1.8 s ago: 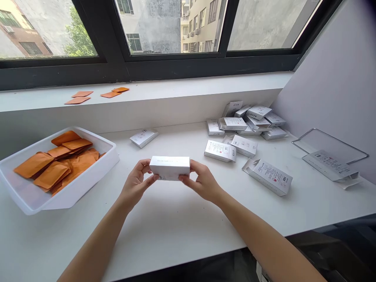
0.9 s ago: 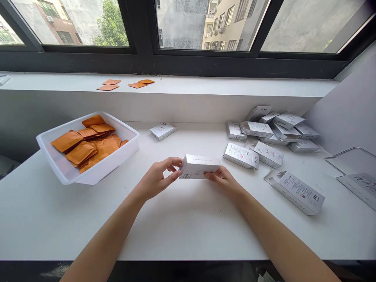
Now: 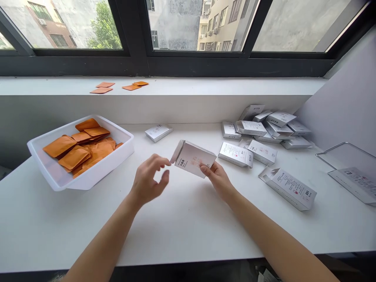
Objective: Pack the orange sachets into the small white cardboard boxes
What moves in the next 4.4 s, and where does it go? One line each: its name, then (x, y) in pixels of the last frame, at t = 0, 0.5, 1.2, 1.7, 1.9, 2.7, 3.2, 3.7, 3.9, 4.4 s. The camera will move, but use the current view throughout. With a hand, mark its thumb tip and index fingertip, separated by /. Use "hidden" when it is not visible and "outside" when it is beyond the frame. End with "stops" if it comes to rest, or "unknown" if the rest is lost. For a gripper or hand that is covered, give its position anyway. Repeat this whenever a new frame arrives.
small white cardboard box: (194, 159) (186, 167) (186, 179) (190, 193) (187, 189) (191, 190) (182, 197) (182, 201) (180, 201) (174, 186)
left hand: (166, 169)/(169, 165) (172, 170)/(167, 171) (176, 181)/(175, 186) (184, 209)/(196, 210) (182, 205)/(188, 205) (185, 206)/(196, 200) (187, 214)/(195, 198) (189, 219)/(197, 216) (190, 220)/(197, 217) (173, 198)/(181, 195)
right hand: (202, 164)/(197, 157) (194, 179)/(187, 167) (186, 191)/(185, 172) (189, 218)/(173, 197) (190, 213)/(183, 180) (194, 207)/(190, 175) (188, 218)/(188, 183) (183, 226)/(186, 187) (181, 228)/(185, 188) (191, 207)/(202, 160)

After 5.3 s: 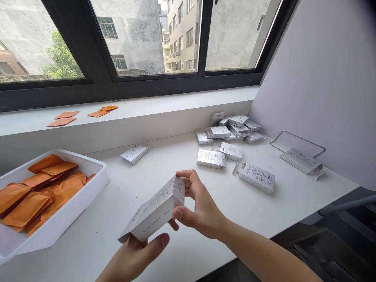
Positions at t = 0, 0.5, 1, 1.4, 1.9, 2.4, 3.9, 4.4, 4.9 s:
small white cardboard box: (155, 210) (155, 208) (157, 207) (167, 189) (164, 192) (168, 186) (164, 205) (163, 220) (165, 203)
left hand: (163, 231)/(175, 224) (162, 231)/(173, 223) (164, 225)/(172, 220) (150, 211)/(156, 210) (155, 211)/(157, 219) (157, 206)/(159, 203) (151, 185)/(157, 182) (150, 185)/(156, 191) (161, 199)/(156, 193)
right hand: (170, 216)/(175, 177) (167, 212)/(174, 176) (177, 200)/(176, 175) (189, 182)/(184, 169) (185, 183)/(181, 176) (187, 178)/(177, 178) (171, 197)/(164, 183) (169, 215)/(160, 203) (170, 209)/(177, 192)

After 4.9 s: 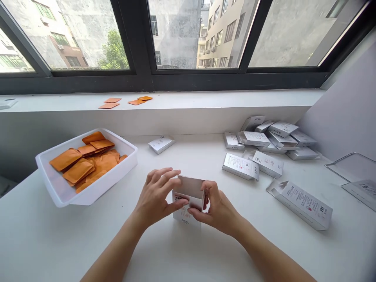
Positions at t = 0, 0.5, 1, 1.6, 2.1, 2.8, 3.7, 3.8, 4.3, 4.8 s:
small white cardboard box: (189, 201) (197, 173) (176, 144) (172, 140) stops
small white cardboard box: (161, 144) (161, 143) (156, 155) (158, 141) stops
small white cardboard box: (241, 166) (241, 166) (241, 166) (241, 166) (242, 168) (180, 168) (191, 196) (193, 199) (193, 198) (190, 193)
left hand: (185, 195)/(180, 188) (165, 154)/(162, 146) (162, 163)/(156, 157) (164, 150)/(160, 140) (162, 152)/(160, 141) (177, 178)/(178, 176) (187, 194)/(178, 179) (188, 195)/(177, 180) (189, 196)/(177, 177) (185, 191)/(179, 172)
right hand: (192, 208)/(201, 192) (202, 166)/(209, 160) (182, 144)/(187, 138) (170, 144)/(177, 139) (212, 165)/(217, 156) (207, 178)/(200, 163) (198, 191)/(199, 179) (198, 190)/(196, 182) (197, 192)/(203, 179) (197, 189)/(203, 176)

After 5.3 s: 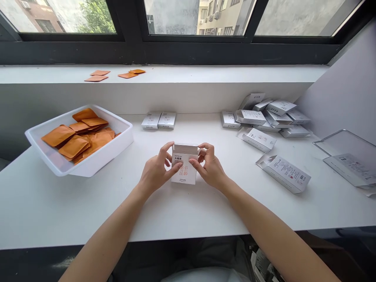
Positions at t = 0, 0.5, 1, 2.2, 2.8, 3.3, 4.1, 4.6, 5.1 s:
small white cardboard box: (184, 165) (189, 157) (187, 155) (180, 118) stops
small white cardboard box: (286, 172) (286, 172) (286, 172) (286, 172) (279, 170) (180, 171) (183, 171) (186, 166) (184, 172)
left hand: (181, 163)/(173, 143) (181, 163)/(175, 165) (181, 164)/(173, 166) (176, 159)/(174, 165) (180, 173)/(171, 179) (168, 153)/(171, 152) (176, 157)/(173, 155) (174, 160)/(179, 159) (180, 160)/(175, 167)
right hand: (190, 160)/(199, 150) (194, 153)/(205, 147) (195, 153)/(203, 144) (188, 117)/(193, 112) (273, 172)/(281, 163) (185, 176)/(190, 151) (198, 154)/(184, 153) (192, 170)/(186, 161) (188, 175)/(185, 162)

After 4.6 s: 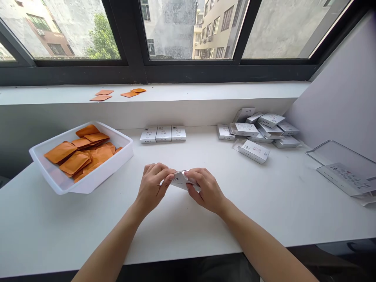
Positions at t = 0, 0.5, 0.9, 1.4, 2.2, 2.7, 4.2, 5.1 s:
small white cardboard box: (183, 180) (182, 186) (192, 167) (183, 170) (181, 172) (178, 174) (210, 142) (183, 133)
left hand: (172, 175)/(177, 173) (178, 175)/(173, 182) (183, 179)/(181, 173) (165, 170)/(165, 167) (153, 174)/(159, 172) (157, 161)/(160, 177) (177, 188)/(179, 176) (159, 172)/(160, 164)
right hand: (189, 185)/(183, 176) (185, 190)/(182, 177) (204, 162)/(204, 162) (185, 179)/(179, 172) (186, 182)/(181, 175) (184, 189)/(176, 175) (210, 132)/(215, 133) (188, 142)/(191, 134)

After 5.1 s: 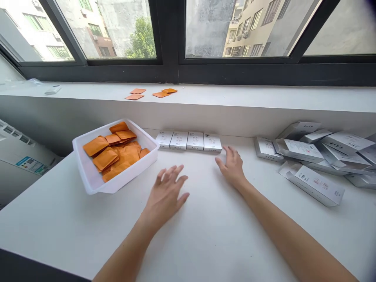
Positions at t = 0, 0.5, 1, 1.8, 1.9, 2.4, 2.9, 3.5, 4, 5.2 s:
white plastic tub: (116, 155) (110, 168) (108, 176) (100, 179) stops
bunch of orange sachets: hidden hidden hidden hidden hidden (114, 172) (116, 166) (78, 138) (187, 216) (192, 212)
left hand: (184, 190)/(185, 179) (130, 190)/(126, 187) (126, 198)/(122, 196) (117, 186)/(121, 183) (125, 185)/(125, 168) (124, 183)/(120, 164) (119, 163)/(114, 158) (69, 139)/(63, 134) (183, 202)/(180, 200) (160, 164)/(152, 159)
right hand: (218, 156)/(222, 146) (226, 201)/(220, 190) (224, 204)/(218, 194) (223, 207)/(218, 193) (223, 206)/(218, 193) (221, 210)/(215, 197) (138, 220)/(138, 194) (109, 201)/(112, 188) (196, 208)/(188, 209) (196, 204)/(194, 212)

